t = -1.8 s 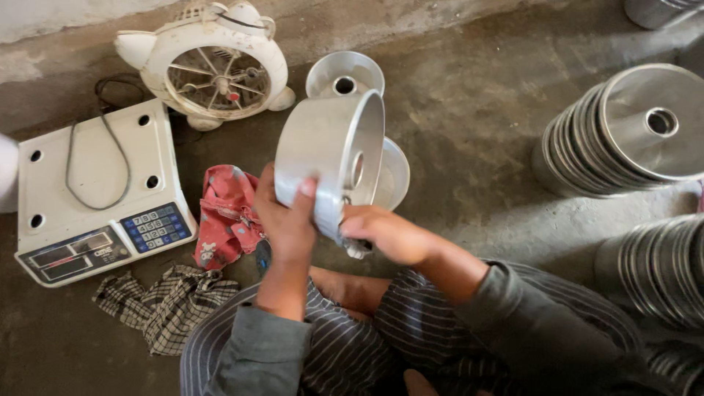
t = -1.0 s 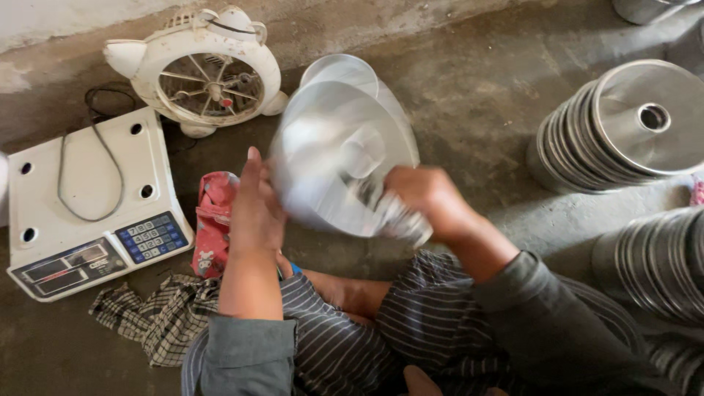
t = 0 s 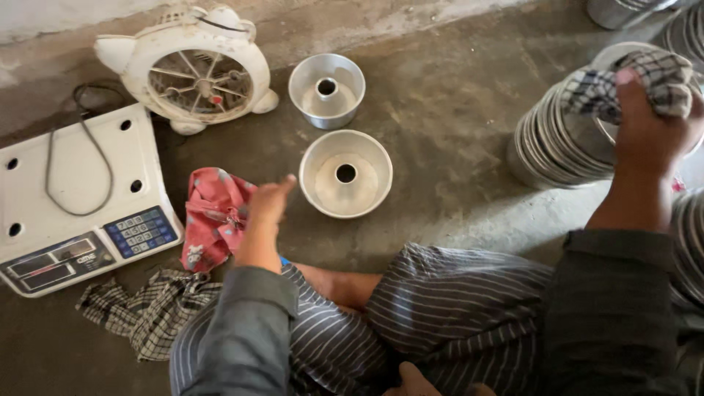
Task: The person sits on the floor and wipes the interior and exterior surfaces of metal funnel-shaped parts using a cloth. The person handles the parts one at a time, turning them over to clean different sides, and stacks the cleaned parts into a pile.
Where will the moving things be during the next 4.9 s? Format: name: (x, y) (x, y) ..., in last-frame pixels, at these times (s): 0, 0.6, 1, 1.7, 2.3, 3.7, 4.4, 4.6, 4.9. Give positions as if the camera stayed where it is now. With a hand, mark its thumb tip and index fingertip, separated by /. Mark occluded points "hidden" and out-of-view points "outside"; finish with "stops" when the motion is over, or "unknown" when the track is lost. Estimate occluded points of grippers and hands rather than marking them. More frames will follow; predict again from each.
aluminium tube cake pan: (345, 174) (345, 172) (324, 78) (345, 51) (345, 53) (336, 50) (326, 98) (327, 156) (335, 194)
checkered wiping cloth: (629, 86) (593, 99) (617, 100) (649, 100) (647, 98) (652, 96) (562, 94) (417, 117) hidden
left hand: (297, 173)/(287, 190) (315, 187)/(314, 188) (312, 118)/(273, 83) (332, 107)/(311, 36) (332, 103)/(310, 30) (332, 107)/(302, 37) (266, 107)/(276, 102) (274, 163)/(278, 150) (290, 182)/(314, 181)
right hand: (626, 84)/(651, 71) (615, 83)/(620, 78) (656, 83)/(649, 80) (696, 88)/(675, 78) (695, 85)/(672, 72) (701, 85)/(678, 74) (600, 94)/(586, 74) (440, 134)/(425, 115) (337, 232)/(320, 206)

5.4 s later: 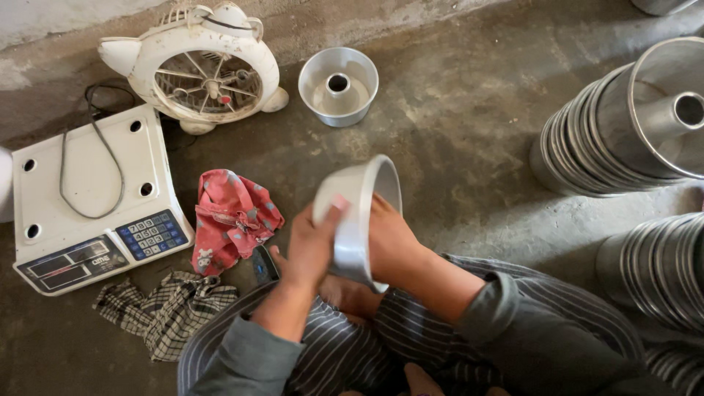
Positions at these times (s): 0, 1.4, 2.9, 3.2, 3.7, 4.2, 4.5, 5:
aluminium tube cake pan: (357, 220) (408, 228) (365, 213) (361, 196) (327, 185) (326, 194) (353, 193) (336, 191)
checkered wiping cloth: hidden hidden hidden hidden (376, 202) (369, 175) (388, 199) (402, 164)
left hand: (341, 199)/(345, 196) (401, 258)/(393, 217) (357, 225)/(358, 211) (340, 192)/(358, 198) (268, 174)/(300, 162) (278, 183)/(302, 176) (337, 199)/(336, 190) (263, 160)/(290, 170)
right hand: (349, 240)/(340, 211) (391, 204)/(387, 192) (361, 195)/(354, 185) (362, 216)/(361, 200) (381, 196)/(383, 180) (347, 227)/(342, 199) (394, 162)/(342, 170) (369, 229)/(352, 198)

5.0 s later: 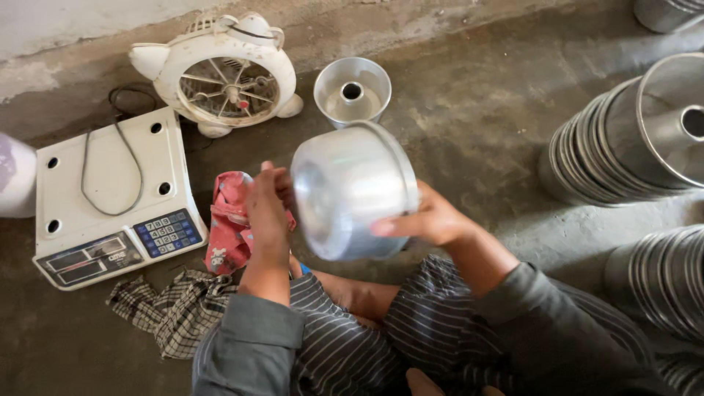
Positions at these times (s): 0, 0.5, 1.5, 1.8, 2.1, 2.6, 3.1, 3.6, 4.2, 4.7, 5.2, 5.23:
aluminium tube cake pan: (354, 191) (322, 181) (376, 213) (395, 182) outside outside outside (659, 131) (590, 105) (523, 94) (569, 83) (577, 81)
checkered wiping cloth: (412, 170) (423, 145) (427, 175) (460, 140) outside (648, 100) (438, 178) (496, 119) (488, 110) (461, 138) (472, 104) (476, 100)
short stack of nested pans: (588, 152) (588, 152) (588, 152) (588, 152) (588, 152) (588, 152) (588, 152) (588, 152) (588, 152) (555, 124) (587, 148) (596, 152)
left hand: (276, 164)/(301, 174) (266, 172)/(289, 173) (327, 198)/(340, 207) (302, 176)/(319, 161) (331, 177)/(340, 169) (332, 182)/(344, 177) (472, 156)/(471, 154) (523, 110)/(500, 100) (511, 62)/(503, 64) (483, 86)/(473, 87) (497, 76)/(492, 54) (502, 70)/(499, 48)
right hand: (380, 232)/(363, 202) (423, 158)/(419, 144) (411, 153)/(402, 161) (457, 148)/(461, 127) (685, 117)/outside (605, 119)/(622, 99) (666, 124)/(696, 106) (693, 159)/outside (703, 176)/(637, 161) (617, 139)/(573, 145) (655, 164)/(605, 161) (667, 170)/(612, 162)

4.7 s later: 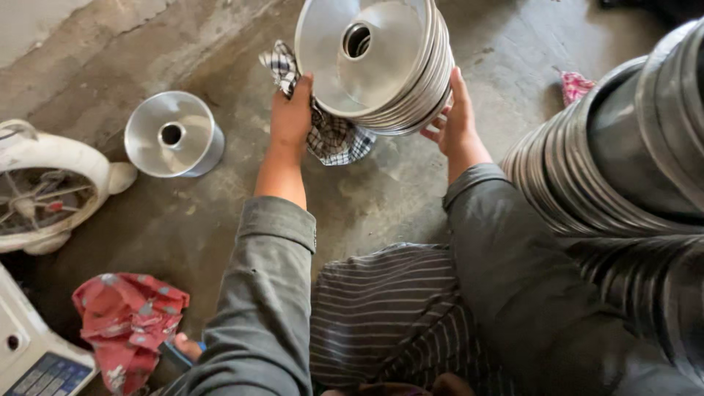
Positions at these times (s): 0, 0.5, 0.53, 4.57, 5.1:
aluminium tube cake pan: (363, 49) (386, 28) (389, 25) hidden hidden
checkered wiping cloth: (324, 123) (294, 99) (291, 96) outside (351, 53)
short stack of nested pans: (387, 79) (404, 107) (408, 113) hidden hidden
left hand: (312, 65)/(310, 66) (292, 66)/(288, 37) (287, 61)/(286, 31) outside (379, 46)/(380, 48)
right hand: (459, 60)/(435, 75) (493, 74)/(462, 83) (502, 78)/(467, 83) outside outside

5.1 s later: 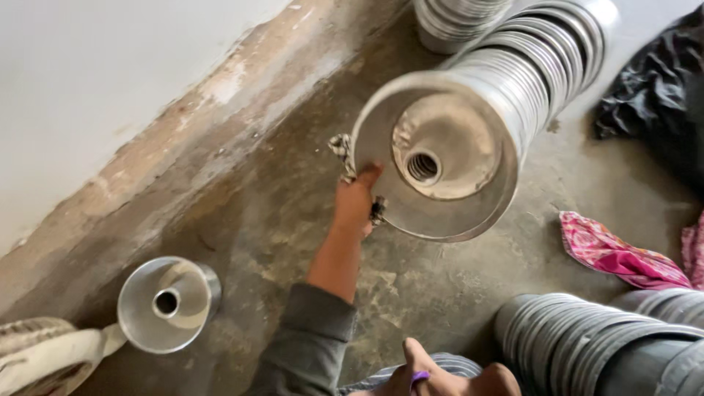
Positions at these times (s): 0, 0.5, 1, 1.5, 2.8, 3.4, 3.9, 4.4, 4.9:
checkered wiping cloth: (350, 165) (356, 205) (369, 217) hidden (219, 289) (193, 288) (187, 288) (187, 301) (103, 262)
tall stack of nested pans: (484, 116) (477, 133) (490, 139) (537, 197) stops
tall stack of nested pans: (456, 22) (456, 22) (445, 116) (434, 207) (326, 144) (320, 149) (315, 150) (284, 157) (263, 170)
left hand: (380, 162)/(380, 157) (377, 185)/(377, 180) (382, 189)/(382, 186) (338, 204)/(355, 194) (230, 283)/(209, 277) (215, 278)/(181, 273) (163, 240)/(152, 248) (187, 225)/(185, 211) (144, 248)/(145, 243)
right hand: (568, 41)/(610, 2) (543, 9)/outside unknown

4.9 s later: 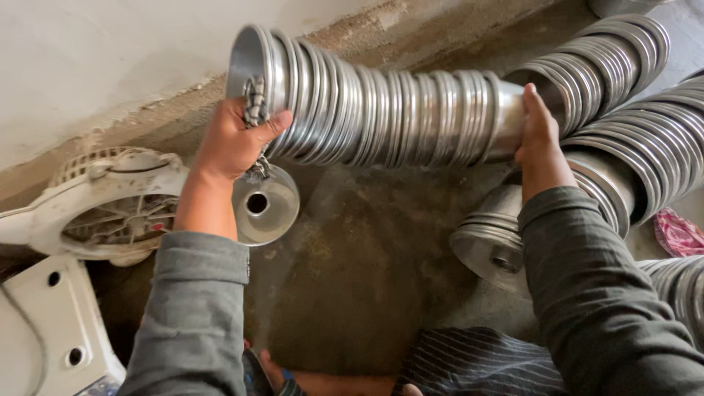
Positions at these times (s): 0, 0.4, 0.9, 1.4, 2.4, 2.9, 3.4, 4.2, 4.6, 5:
checkered wiping cloth: (256, 116) (216, 33) (424, 146) (455, 121) (549, 144) (581, 179) (600, 131) (579, 233) (625, 122) (582, 146)
tall stack of nested pans: (374, 110) (361, 94) (387, 135) (442, 196) (421, 191) stops
aluminium tube cake pan: hidden hidden (395, 66) (528, 132) (437, 68) (453, 74) (473, 81) outside (230, 243) (286, 277)
left hand: (291, 114)/(290, 114) (284, 105)/(256, 38) (425, 198)/(358, 161) (489, 224)/(401, 156) (346, 78)/(320, 81) (365, 64)/(331, 50) (304, 54)/(298, 20) outside (214, 277)/(173, 228) (252, 262)/(262, 271)
right hand: (532, 70)/(512, 85) (495, 116)/(456, 102) (428, 208)/(414, 206) (474, 207)/(467, 188) (525, 75)/(553, 60) (577, 68)/(625, 39) (681, 10)/(700, 24) (641, 147)/(652, 130) outside (668, 100)/(645, 114)

